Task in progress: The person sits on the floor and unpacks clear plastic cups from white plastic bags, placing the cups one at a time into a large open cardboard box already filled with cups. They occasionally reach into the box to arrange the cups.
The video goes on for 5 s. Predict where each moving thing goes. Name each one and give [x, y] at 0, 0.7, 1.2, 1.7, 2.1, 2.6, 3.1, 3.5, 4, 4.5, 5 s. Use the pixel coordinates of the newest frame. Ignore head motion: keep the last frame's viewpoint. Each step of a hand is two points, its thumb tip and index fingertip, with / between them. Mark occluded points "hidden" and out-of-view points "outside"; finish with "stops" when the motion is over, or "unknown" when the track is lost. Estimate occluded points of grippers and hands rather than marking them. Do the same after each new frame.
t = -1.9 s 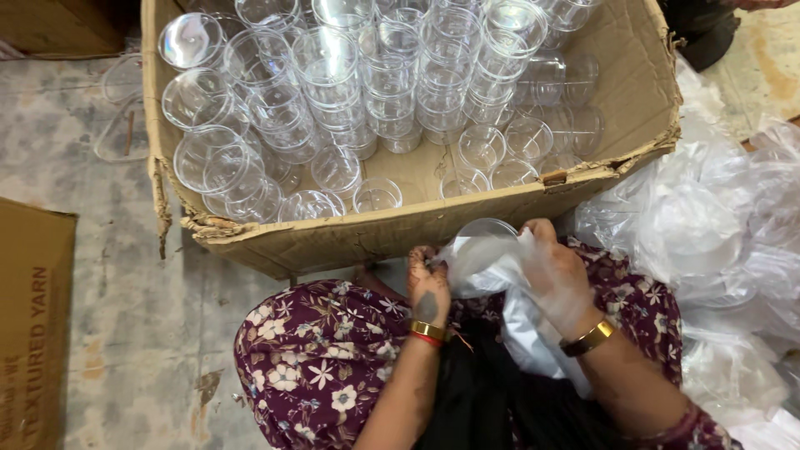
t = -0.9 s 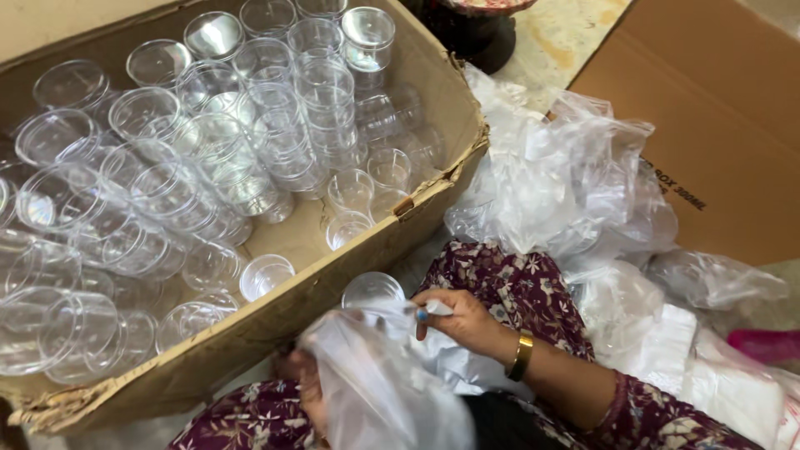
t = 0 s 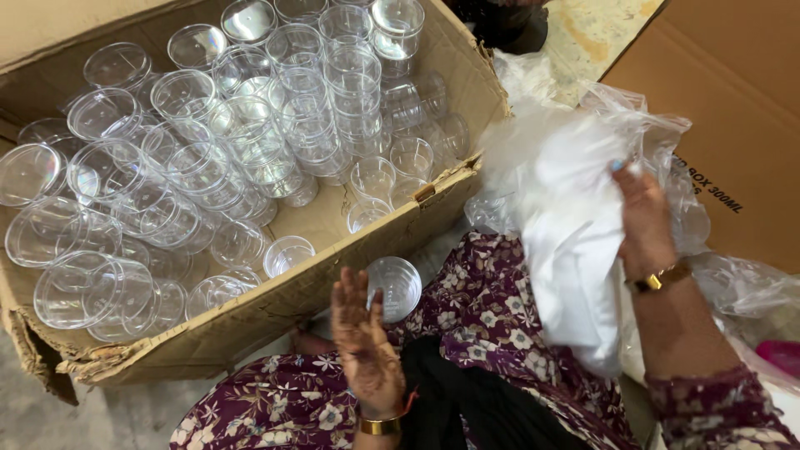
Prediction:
bunch of white plastic bags: [575, 256] [470, 326] [463, 328] [464, 337] [466, 315] [451, 303] [506, 309] [488, 316] [554, 255] [502, 252] [450, 312]
clear plastic bag: hidden hidden hidden [443, 311] [430, 303] [431, 285] [486, 321] [429, 311] [489, 187] hidden hidden
clear plastic cup: [391, 289] [391, 289] [391, 289] [391, 289] [391, 289] [410, 270] [471, 349] [431, 330] hidden hidden hidden
left hand: [356, 343]/[340, 286] [439, 310]/[424, 296] [423, 302]/[422, 300] [395, 292]/[403, 293] [354, 298]/[353, 294] [388, 291]/[372, 276] [397, 281]/[420, 287] [343, 305]/[370, 274] [332, 310]/[350, 257] [381, 315]/[377, 257] [410, 286]/[413, 290]
right hand: [604, 169]/[598, 165] [457, 300]/[439, 297] [454, 293]/[444, 289] [475, 290]/[447, 302] [439, 282]/[449, 282] [444, 260]/[441, 242] [449, 269]/[441, 260] [478, 282]/[440, 282] [533, 208]/[557, 165] [515, 226]/[499, 219] [441, 280]/[428, 275]

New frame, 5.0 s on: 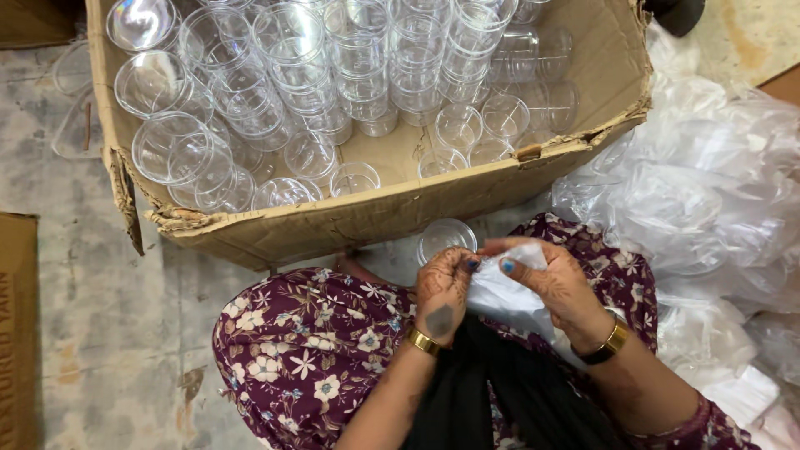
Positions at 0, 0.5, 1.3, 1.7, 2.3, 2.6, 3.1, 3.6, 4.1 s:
bunch of white plastic bags: [510, 294] [509, 303] [470, 295] [466, 280] [506, 303] [532, 316] [687, 253] [482, 296] [474, 292]
clear plastic bag: hidden [496, 274] [451, 264] [456, 270] [460, 274] [484, 279] outside hidden hidden
clear plastic cup: [446, 244] [446, 244] [441, 242] [449, 256] [470, 284] [484, 277] hidden hidden hidden
left hand: [476, 256]/[476, 261] [458, 248]/[465, 250] [408, 243]/[400, 227] [416, 245]/[419, 235] [386, 240]/[407, 224] [396, 249]/[413, 231] [385, 252]/[406, 225] [472, 273]/[448, 231] [441, 250]/[440, 247]
right hand: [512, 261]/[498, 251] [524, 253]/[505, 254] [474, 245]/[468, 229] [480, 235]/[471, 225] [490, 228]/[464, 240] [517, 270]/[514, 240] outside [471, 246]/[457, 250] [466, 243]/[461, 243]

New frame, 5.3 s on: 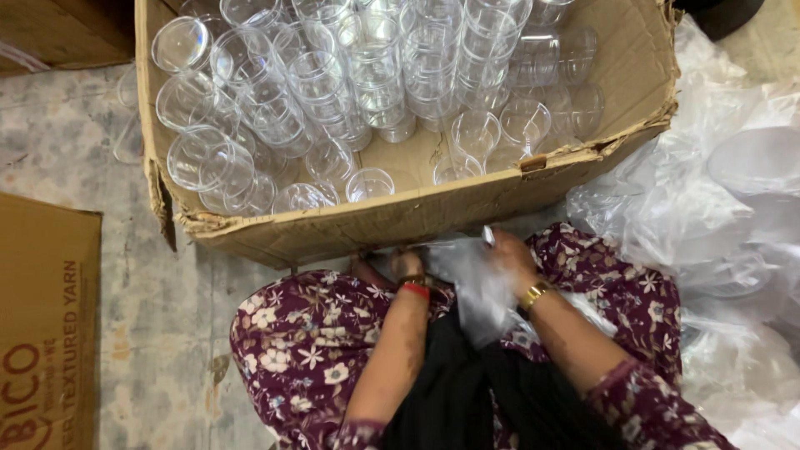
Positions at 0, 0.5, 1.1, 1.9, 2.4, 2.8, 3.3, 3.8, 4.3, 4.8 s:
bunch of white plastic bags: [488, 290] [479, 272] [502, 292] [399, 298] [417, 310] [431, 316] [429, 333] [434, 326] [488, 291] [498, 291]
clear plastic bag: [465, 275] [474, 256] [493, 282] [708, 182] [740, 152] [740, 152] hidden hidden hidden hidden
clear plastic cup: hidden [461, 253] [491, 289] hidden hidden hidden hidden hidden hidden hidden
stack of clear plastic cups: hidden hidden hidden hidden hidden [404, 49] [402, 61] [411, 47] [458, 244] [466, 244]
left hand: [401, 235]/[406, 226] [430, 233]/[422, 232] [407, 233]/[422, 236] [661, 275]/[705, 222] [645, 243]/[645, 202] [408, 72]/[412, 72] [432, 90]/[362, 67] [442, 96]/[362, 64] [466, 308]/[428, 241] [470, 258]/[465, 232]
right hand: [477, 251]/[478, 249] [475, 237]/[477, 231] [454, 270]/[448, 262] [396, 278]/[392, 272] [401, 280]/[399, 271] [403, 276]/[407, 271] [400, 291]/[403, 283] [403, 285]/[402, 273] [467, 243]/[467, 241] [466, 247]/[462, 248]

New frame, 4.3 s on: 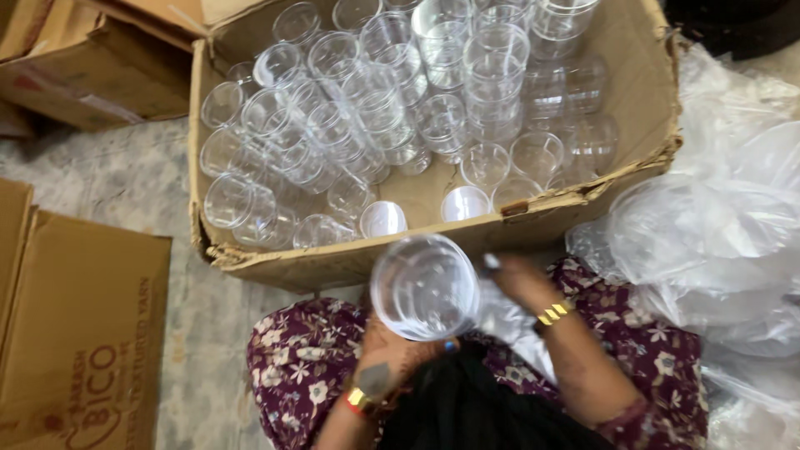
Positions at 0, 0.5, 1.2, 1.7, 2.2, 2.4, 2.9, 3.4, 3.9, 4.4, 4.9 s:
bunch of white plastic bags: [510, 323] [520, 323] [518, 312] [515, 332] [520, 334] [518, 332] [518, 320] [532, 314] [533, 320] [526, 336] [527, 338]
stack of clear plastic cups: [424, 288] [474, 276] [463, 282] stops
stack of clear plastic cups: hidden [386, 105] [382, 111] [374, 116] [381, 102] [370, 75] [444, 308] [453, 269] [466, 270] stops
left hand: [456, 345]/[429, 273] [494, 286]/[487, 261] [335, 117]/[346, 111] [362, 103]/[354, 141] [367, 100]/[356, 118] [358, 84]/[352, 87] [428, 318]/[414, 287] [433, 280]/[407, 263] [422, 110]/[408, 125] [413, 134]/[430, 158] [407, 130]/[432, 131]
right hand: [489, 272]/[490, 269] [486, 276]/[484, 277] [499, 268]/[507, 271] [487, 280]/[494, 276] [493, 282]/[496, 272] [488, 279]/[485, 269] [493, 269]/[502, 266] [521, 270]/[520, 257] [509, 279]/[494, 274] [500, 297]/[489, 289] [502, 299]/[490, 291]

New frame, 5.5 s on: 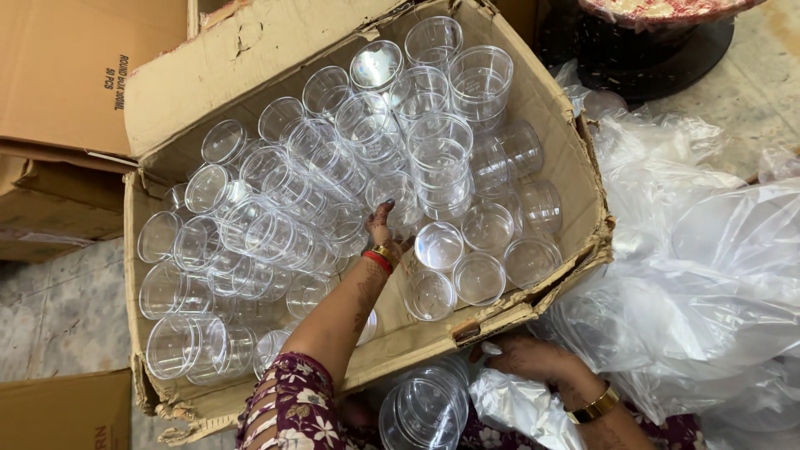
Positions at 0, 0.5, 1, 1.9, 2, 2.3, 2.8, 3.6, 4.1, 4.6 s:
bunch of white plastic bags: [519, 406] [520, 395] [517, 356] [544, 369] [546, 374] [550, 395] [539, 406] outside outside outside
stack of clear plastic cups: [431, 400] [431, 400] [431, 400] [431, 400] [431, 400] [431, 400] [458, 368] [442, 383] stops
stack of clear plastic cups: [422, 413] [422, 413] [422, 413] [422, 413] [422, 413] [422, 413] [450, 359] [445, 354] stops
stack of clear plastic cups: [394, 202] [390, 204] [336, 206] [421, 338] [427, 329] [429, 332] [448, 326] [401, 423] stops
left hand: [389, 203]/[376, 211] [382, 203]/[375, 210] [315, 215]/[335, 203] [398, 319]/[419, 287] [395, 319]/[413, 283] [404, 333]/[391, 282] [418, 342]/[415, 296] [491, 443]/[483, 425] [473, 435]/[472, 424] [402, 398]/[420, 398]
right hand: [488, 367]/[476, 361] [488, 357]/[475, 335] [489, 320]/[487, 322] [503, 322]/[495, 294] [510, 324]/[502, 297] [520, 339]/[511, 295] [510, 354]/[504, 299] [549, 421]/[516, 387] [519, 423]/[511, 410] [555, 405]/[544, 415]

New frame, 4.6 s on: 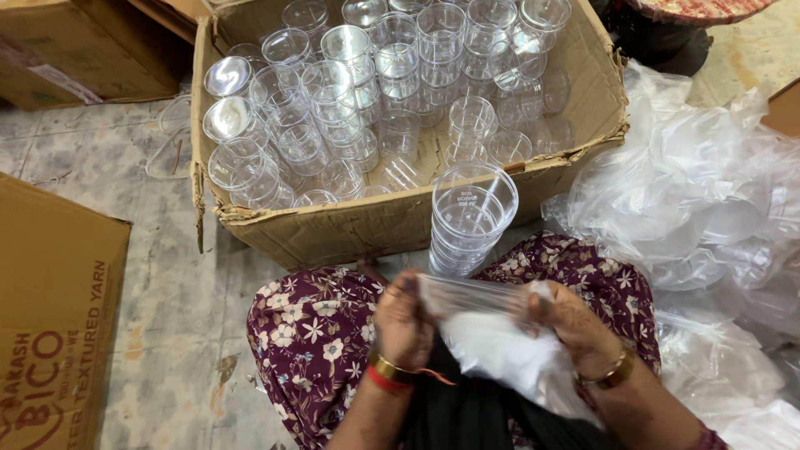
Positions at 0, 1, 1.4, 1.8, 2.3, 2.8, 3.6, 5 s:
bunch of white plastic bags: [512, 354] [530, 246] [504, 280] [431, 327] [462, 358] [527, 326] [523, 335] [506, 284]
clear plastic bag: [475, 306] [507, 314] [546, 376] [619, 391] [677, 100] stops
left hand: [412, 280]/[426, 283] [449, 265]/[444, 249] [480, 320]/[499, 314] [553, 365]/[550, 364] [606, 268]/[621, 237] [532, 304]/[523, 265] [513, 284]/[507, 267] [443, 251]/[436, 222]
right hand: [538, 297]/[521, 315] [564, 272]/[565, 232] [553, 305]/[541, 295] [473, 298]/[464, 296] [468, 301]/[461, 302] [585, 273]/[550, 256] [565, 280]/[541, 262] [518, 222]/[515, 189]

